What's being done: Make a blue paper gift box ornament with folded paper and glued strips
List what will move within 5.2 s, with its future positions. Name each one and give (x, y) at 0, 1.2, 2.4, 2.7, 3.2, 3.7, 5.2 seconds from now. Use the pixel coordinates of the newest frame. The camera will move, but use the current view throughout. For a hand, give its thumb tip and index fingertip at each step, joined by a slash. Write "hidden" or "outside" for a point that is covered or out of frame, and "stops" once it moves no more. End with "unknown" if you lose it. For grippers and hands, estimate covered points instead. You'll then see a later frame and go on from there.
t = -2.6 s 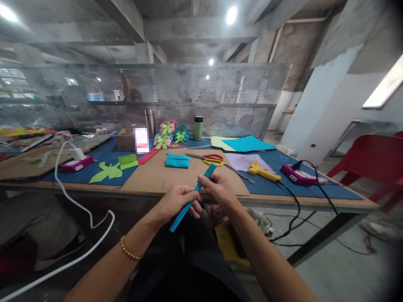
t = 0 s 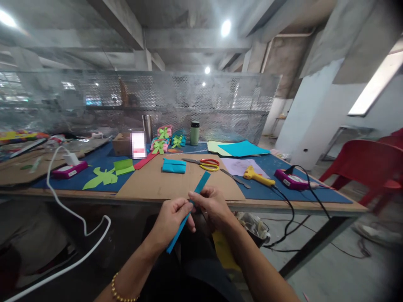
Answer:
folded blue paper strip: (190, 210) (200, 198) (200, 176) stops
yellow hot glue gun: (257, 176) (257, 176) (257, 176) (257, 176) (257, 176) (254, 174) (219, 171)
left hand: (197, 202)/(195, 214) (186, 217)/(185, 229) (191, 175)/(193, 175) (189, 177)/(193, 177) (188, 178)/(196, 179) (188, 178)/(200, 176) (188, 178)/(200, 178)
right hand: (189, 191)/(196, 203) (202, 184)/(208, 196) (214, 171)/(213, 175) (215, 172)/(216, 169) (253, 172)/(252, 174) (255, 179)/(258, 177) (225, 174)/(226, 185)

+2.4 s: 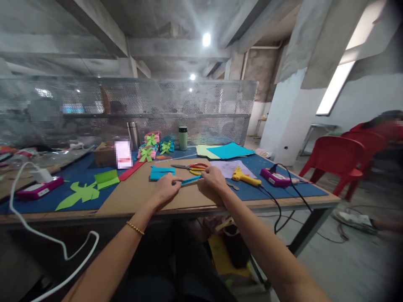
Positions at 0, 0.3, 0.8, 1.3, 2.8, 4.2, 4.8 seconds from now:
yellow hot glue gun: (244, 177) (244, 177) (244, 177) (240, 175) (205, 178) (212, 176) (209, 177)
right hand: (203, 175)/(203, 179) (204, 176)/(205, 173) (240, 173)/(239, 175) (242, 180)/(245, 177) (213, 178)/(215, 189) (219, 176)/(221, 187) (215, 177)/(214, 187)

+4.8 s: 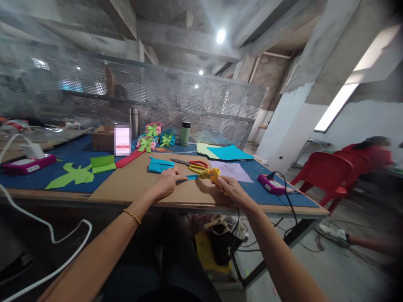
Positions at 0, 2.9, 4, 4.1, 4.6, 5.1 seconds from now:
folded blue paper strip: (191, 178) (172, 180) (168, 181) (180, 178) (189, 175) (188, 176)
yellow hot glue gun: (214, 175) (189, 176) (183, 176) (180, 176) (177, 176) (176, 176)
left hand: (176, 178)/(188, 179) (159, 183)/(164, 180) (156, 184)/(164, 180) stops
right hand: (215, 176)/(212, 186) (191, 177)/(191, 190) (187, 177)/(189, 191) (184, 177)/(185, 191) (182, 177)/(183, 190) (181, 178)/(179, 190)

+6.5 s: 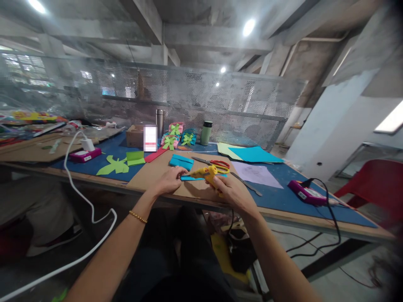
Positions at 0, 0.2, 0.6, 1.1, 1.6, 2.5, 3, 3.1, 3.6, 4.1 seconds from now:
yellow hot glue gun: (210, 173) (234, 176) (275, 182) (267, 183) (272, 187) stops

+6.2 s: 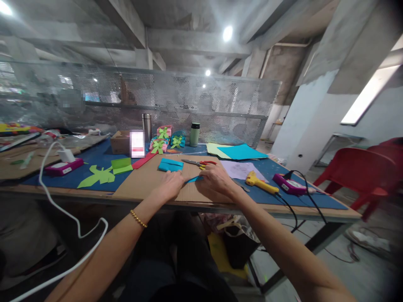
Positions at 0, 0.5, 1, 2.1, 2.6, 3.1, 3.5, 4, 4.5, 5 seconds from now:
folded blue paper strip: (194, 180) (195, 180) (198, 179) (202, 180) (202, 179) (197, 181) (193, 182) (199, 178) (204, 176) (201, 199)
left hand: (179, 182)/(191, 179) (178, 183)/(194, 179) (183, 182)/(196, 178) (187, 183)/(195, 179) (185, 183)/(196, 180) (179, 182)/(193, 181) (176, 184)/(178, 187) (196, 173)/(192, 176) (198, 183)/(192, 186) (203, 200)/(199, 207)

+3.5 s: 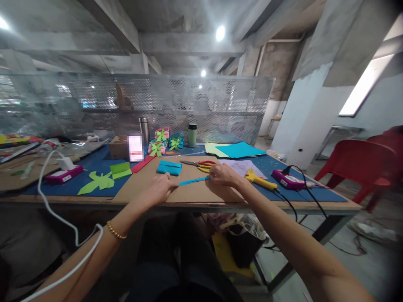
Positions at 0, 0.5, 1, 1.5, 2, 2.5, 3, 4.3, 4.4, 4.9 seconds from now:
folded blue paper strip: (191, 182) (197, 178) (201, 175) (199, 199) (193, 210) (188, 223) (195, 227) (192, 227) (191, 225) (203, 212)
left hand: (174, 185)/(177, 188) (194, 173)/(191, 177) (196, 183)/(190, 187) (201, 200)/(198, 207) (190, 224)/(189, 231) (192, 226)/(190, 238) (199, 232)/(194, 246) (198, 229)/(195, 238) (198, 225)/(195, 235) (192, 234)/(191, 243)
right hand: (212, 175)/(213, 180) (210, 176)/(210, 179) (214, 166)/(213, 167) (201, 188)/(201, 191) (197, 199)/(201, 207) (192, 209)/(197, 218) (209, 200)/(211, 207) (209, 196)/(211, 209) (204, 200)/(205, 215) (206, 200)/(213, 215)

